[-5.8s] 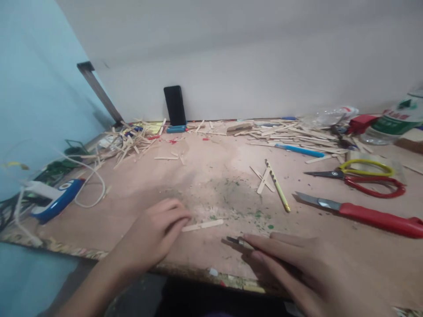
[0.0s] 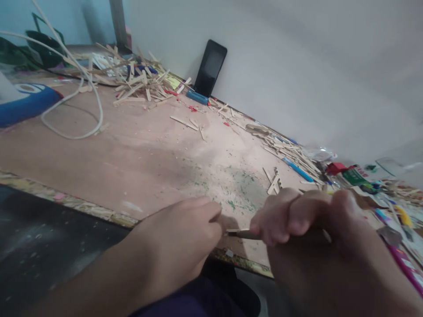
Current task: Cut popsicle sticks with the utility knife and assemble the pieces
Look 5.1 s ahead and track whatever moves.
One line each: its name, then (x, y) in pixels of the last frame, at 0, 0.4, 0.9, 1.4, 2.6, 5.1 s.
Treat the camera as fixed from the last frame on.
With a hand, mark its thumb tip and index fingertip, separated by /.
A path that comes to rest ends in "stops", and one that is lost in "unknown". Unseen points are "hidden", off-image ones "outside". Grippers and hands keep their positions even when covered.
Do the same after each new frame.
wooden-handled craft knife: (254, 235) (233, 235) (236, 239) (240, 243) (281, 241) hidden
popsicle stick: (231, 231) (232, 231) (233, 232) (234, 233) (230, 231) (271, 154)
left hand: (205, 235)/(214, 249) (205, 242)/(213, 252) (206, 241)/(214, 252) (206, 243)/(212, 256) (211, 225)/(213, 241) (279, 149)/(245, 155)
right hand: (340, 187)/(305, 242) (275, 184)/(292, 239) (288, 181)/(292, 238) (326, 293)/(300, 315) (367, 227)/(341, 271) unknown

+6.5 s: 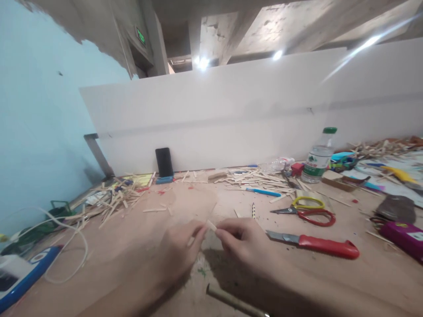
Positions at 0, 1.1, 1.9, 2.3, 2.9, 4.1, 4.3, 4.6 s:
wooden-handled craft knife: (238, 303) (238, 303) (238, 303) (238, 303) (238, 303) (238, 303) (222, 295) (236, 251)
popsicle stick: (211, 226) (208, 221) (226, 235) (220, 236) (213, 216) (204, 222) (199, 242) (201, 250)
popsicle stick: hidden hidden hidden hidden (209, 225) (207, 242) stops
left hand: (204, 229)/(209, 239) (207, 234)/(212, 243) (220, 249)/(212, 258) (213, 245)/(207, 257) (207, 230)/(204, 238) (199, 212)/(196, 223) (201, 226)/(198, 237) (205, 236)/(204, 248)
right hand: (214, 231)/(219, 247) (209, 227)/(216, 249) (223, 238)/(223, 250) (223, 239)/(221, 247) (222, 229)/(231, 246) (219, 259)/(232, 266) outside/(241, 304) (224, 247)/(227, 247)

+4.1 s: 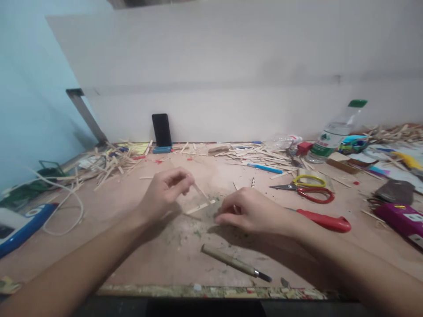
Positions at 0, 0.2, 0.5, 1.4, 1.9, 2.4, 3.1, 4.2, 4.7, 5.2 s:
wooden-handled craft knife: (235, 262) (213, 255) (233, 219) (213, 207) (211, 205) (210, 213) (216, 199) (216, 199) (213, 201) (223, 200)
popsicle stick: (200, 191) (194, 209) (195, 216) (194, 215) (195, 215) (193, 217) (194, 218) (193, 218) (194, 216) (196, 219)
left hand: (196, 181)/(192, 191) (197, 194)/(193, 205) (201, 205)/(199, 215) (197, 209)/(191, 217) (198, 208)/(192, 217) (198, 208)/(191, 216) (198, 209)/(192, 216) (198, 209)/(190, 217) (199, 209)/(191, 217) (204, 206)/(195, 215)
right hand: (213, 225)/(225, 232) (216, 279)/(231, 263) (220, 215)/(223, 215) (213, 203)/(213, 208) (208, 204)/(209, 207) (202, 213)/(211, 209) (201, 200)/(210, 207) (202, 195)/(211, 201) (204, 198)/(210, 204) (213, 192)/(219, 214)

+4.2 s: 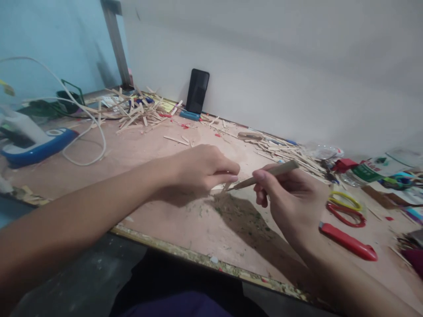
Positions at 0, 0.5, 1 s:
right hand: (253, 167)/(258, 177) (251, 171)/(255, 179) (262, 168)/(263, 193)

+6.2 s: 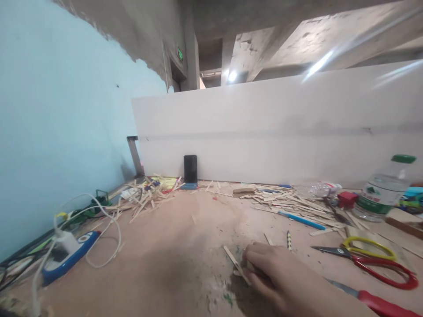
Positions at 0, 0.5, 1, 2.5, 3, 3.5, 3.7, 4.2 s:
wooden-handled craft knife: hidden hidden hidden (271, 228) (275, 227) (263, 229) (259, 231) (263, 239)
popsicle stick: hidden hidden hidden (236, 249) (229, 245) (223, 242) (222, 241) (231, 249)
right hand: (246, 268)/(254, 287) (248, 260)/(256, 275) (254, 251)/(260, 263) (262, 225)/(277, 237) (257, 221)/(275, 237) (261, 222)/(259, 228) (259, 227)/(253, 229) (257, 233)/(259, 242)

